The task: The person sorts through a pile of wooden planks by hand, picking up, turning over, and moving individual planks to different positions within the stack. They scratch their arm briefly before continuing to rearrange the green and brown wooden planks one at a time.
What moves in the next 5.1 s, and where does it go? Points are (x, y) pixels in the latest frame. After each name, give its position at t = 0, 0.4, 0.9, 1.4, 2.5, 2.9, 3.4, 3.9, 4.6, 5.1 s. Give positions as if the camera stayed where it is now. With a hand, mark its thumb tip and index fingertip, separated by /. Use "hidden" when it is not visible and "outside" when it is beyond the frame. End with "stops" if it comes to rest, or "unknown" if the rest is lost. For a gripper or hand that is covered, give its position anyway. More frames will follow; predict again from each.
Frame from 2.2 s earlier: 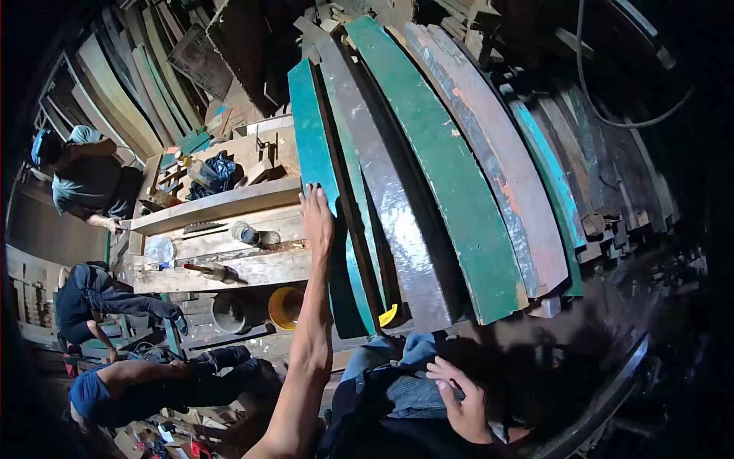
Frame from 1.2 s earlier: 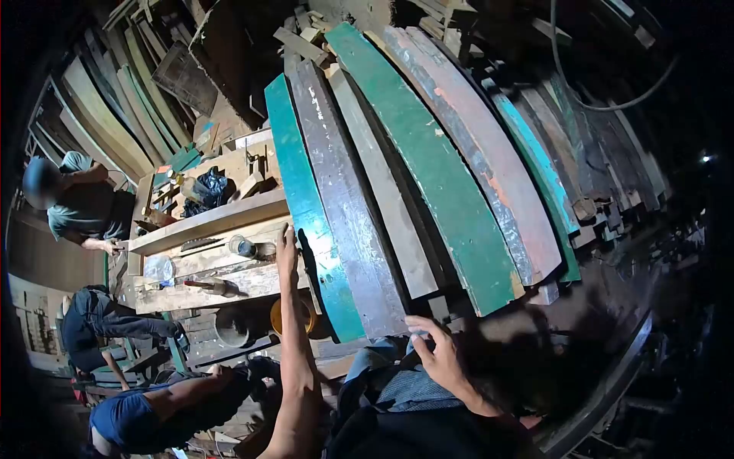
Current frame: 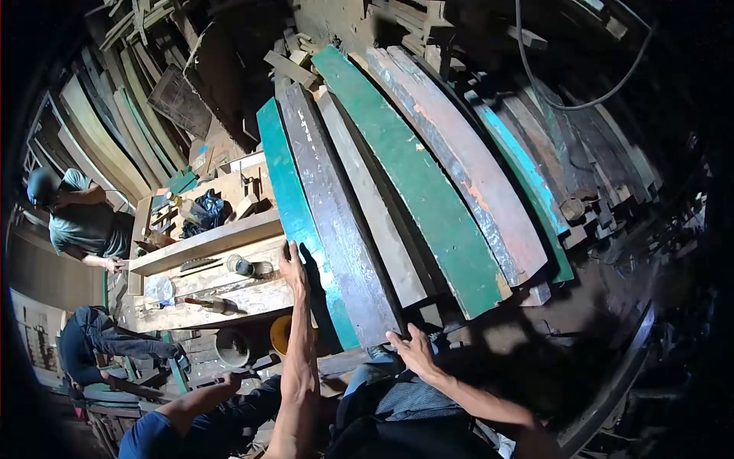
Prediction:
dark purple-grey plank: (333, 218) (332, 213) (330, 212) (331, 208) (342, 218) (350, 225) (348, 221) (349, 212) (475, 178) (521, 139)
left hand: (293, 242)/(289, 240) (294, 242)/(288, 240) (294, 243)/(288, 240) (297, 243)/(287, 239) (316, 221)/(338, 219) (334, 239)/(350, 236) (344, 255)/(346, 280) (355, 262)/(352, 270) (472, 170)/(456, 183) (483, 131)/(466, 112)
right hand: (388, 334)/(403, 336) (386, 335)/(403, 336) (388, 337)/(404, 332) (389, 331)/(409, 319) (421, 339)/(439, 323) (425, 335)/(438, 335) (426, 336)/(430, 353) (433, 348)/(439, 365) (569, 289)/(559, 298) (570, 240)/(573, 216)

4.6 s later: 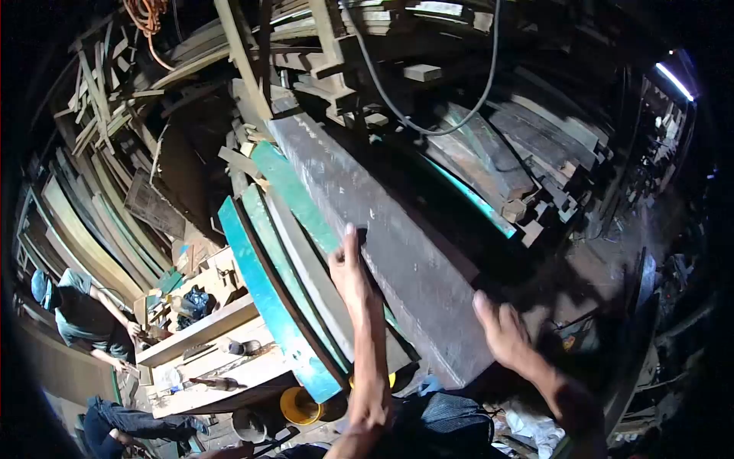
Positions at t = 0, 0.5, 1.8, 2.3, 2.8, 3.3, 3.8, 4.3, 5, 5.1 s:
dark purple-grey plank: (381, 227) (419, 176) (411, 175) (411, 177) (411, 177) (411, 177) (411, 177) hidden hidden hidden
wide green plank with pink edge: (300, 204) (300, 204) (300, 204) (340, 247) (309, 246) (318, 258) (365, 223) (409, 174) (422, 172) (422, 174)
left hand: (350, 228)/(352, 240) (371, 188)/(356, 177) (354, 155)/(335, 143) (306, 233)/(289, 235) (299, 234)/(284, 236) (304, 232)/(281, 240) (327, 191)/(323, 190) (343, 167)/(324, 162) (388, 156)/(369, 158) (387, 155)/(368, 157)
right hand: (477, 292)/(488, 301) (484, 247)/(481, 224) (490, 219)/(477, 219) (427, 307)/(421, 290) (386, 331)/(390, 302) (391, 340)/(408, 313) (453, 352)/(465, 333) (463, 311)/(454, 298) (500, 229)/(489, 222) (501, 229)/(490, 223)

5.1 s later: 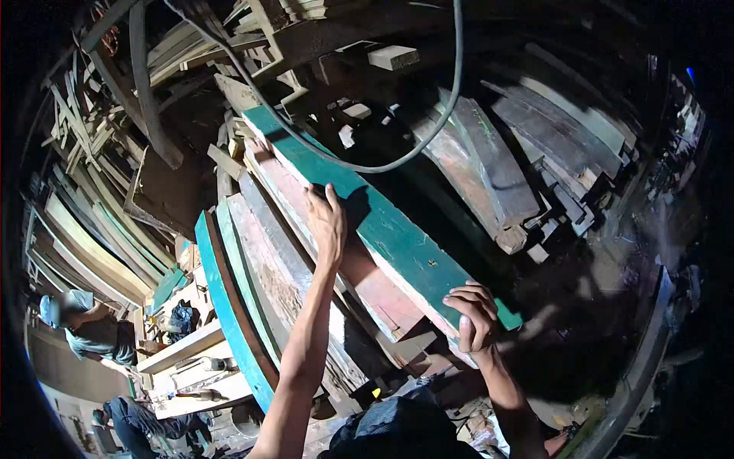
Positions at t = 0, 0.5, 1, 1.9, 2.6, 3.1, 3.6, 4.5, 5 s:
wide green plank with pink edge: (367, 218) (361, 211) (355, 215) (340, 207) (323, 207) stops
glossy teal plank: (228, 316) (228, 316) (228, 316) (228, 316) (236, 327) (226, 333) (241, 331) (274, 304) (334, 208)
left hand: (329, 186)/(311, 186) (326, 191)/(308, 184) (315, 196)/(300, 189) (268, 286)/(254, 274) (259, 349)/(225, 343) (248, 347)/(215, 338) (211, 319)/(228, 317) (235, 288)/(257, 276) (261, 172)/(288, 175)
right hand: (462, 314)/(450, 300) (456, 325)/(476, 289) (455, 343)/(449, 327) (421, 330)/(415, 315) (284, 410)/(281, 396) (255, 394)/(274, 374) (260, 399)/(286, 384) (334, 423)/(354, 393) (459, 332)/(440, 317)

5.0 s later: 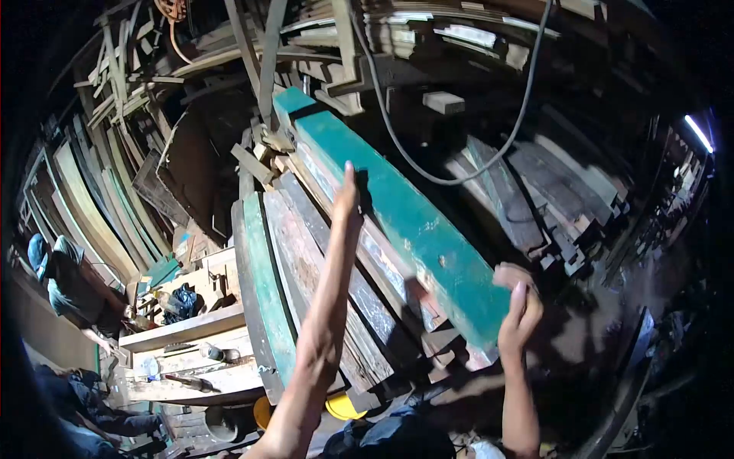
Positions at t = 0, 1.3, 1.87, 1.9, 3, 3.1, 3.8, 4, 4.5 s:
glossy teal plank: (401, 209) (387, 199) (346, 219) stops
faded light green plank: (267, 287) (267, 287) (272, 304) stops
weathered splintered pale plank: (307, 275) (307, 275) (307, 275) (307, 275) (307, 275) (307, 275) (319, 291) (305, 298) (298, 299)
left hand: (347, 165)/(361, 175) (329, 250)/(316, 234) (296, 334)/(265, 323) (295, 334)/(265, 322) (266, 332)/(259, 328) (262, 337)/(258, 333) (307, 352)/(307, 347) stops
right hand: (515, 282)/(499, 277) (469, 276)/(463, 267) (342, 360)/(335, 353) (337, 363)/(330, 356) (301, 406)/(299, 398) (312, 398)/(310, 386) (356, 389)/(370, 359) (341, 398)/(354, 370) (338, 401)/(354, 377)

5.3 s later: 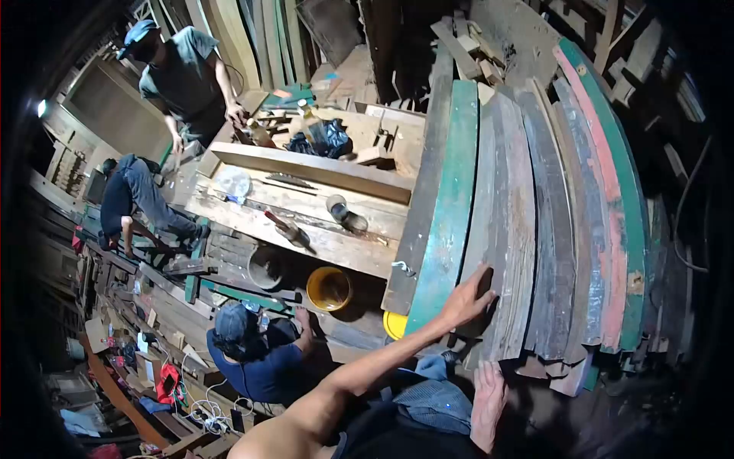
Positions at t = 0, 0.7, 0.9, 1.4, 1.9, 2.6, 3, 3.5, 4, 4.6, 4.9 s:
narrow glossy blue-grey plank: (553, 218) (553, 218) (553, 218) (553, 218) (553, 218) (553, 218) (553, 218) (553, 218) (536, 239) (539, 230) (539, 230)
thin brown plank with pale edge: (577, 207) (577, 207) (577, 207) (577, 207) (577, 207) (577, 207) (577, 207) (577, 207) (577, 207) (556, 245) (558, 238)
left hand: (493, 293)/(486, 261) (496, 309)/(491, 276) (480, 327)/(475, 296) (473, 339)/(472, 302) (468, 338)/(475, 301) (480, 336)/(486, 316) (475, 323)/(480, 306) (499, 316)/(501, 298) (516, 302)/(519, 286) (527, 310)/(531, 297) (523, 306)/(525, 294)
right hand: (499, 373)/(493, 360) (500, 365)/(498, 350) (494, 374)/(492, 363) (494, 364)/(503, 345) (516, 364)/(518, 349) (526, 345)/(519, 346) (544, 371)/(565, 361) (532, 371)/(542, 362) (514, 369)/(522, 357) (548, 386)/(544, 376) (551, 369)/(548, 358)

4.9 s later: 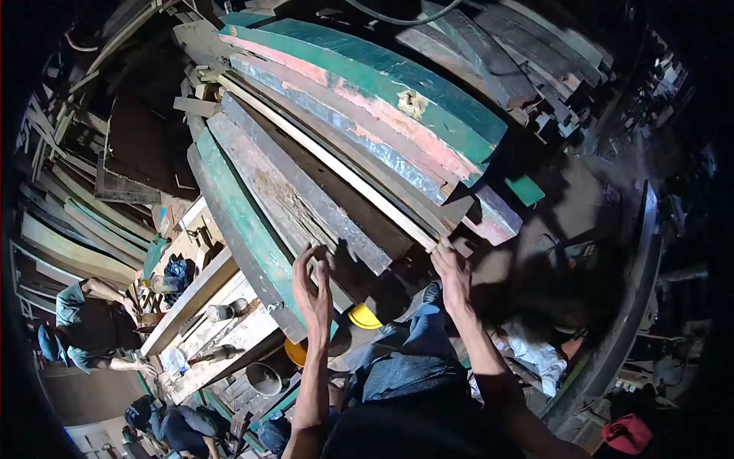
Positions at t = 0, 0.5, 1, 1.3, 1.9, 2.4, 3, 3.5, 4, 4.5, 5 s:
left hand: (321, 263)/(317, 250) (331, 261)/(329, 248) (331, 271)/(330, 257) (335, 275)/(330, 261) (344, 299)/(338, 281) (322, 313)/(315, 300) (279, 324)/(273, 315) (318, 306)/(289, 299) (323, 308)/(287, 292) (274, 326)/(267, 320) (319, 321)/(315, 312)
right hand: (449, 251)/(442, 241) (451, 233)/(447, 227) (449, 245)/(446, 239) (475, 226)/(465, 217) (453, 229)/(450, 226) (447, 243)/(450, 230) (460, 236)/(460, 221) (474, 258)/(474, 246) (475, 267)/(473, 255) (470, 281)/(466, 273) (473, 294)/(469, 287)

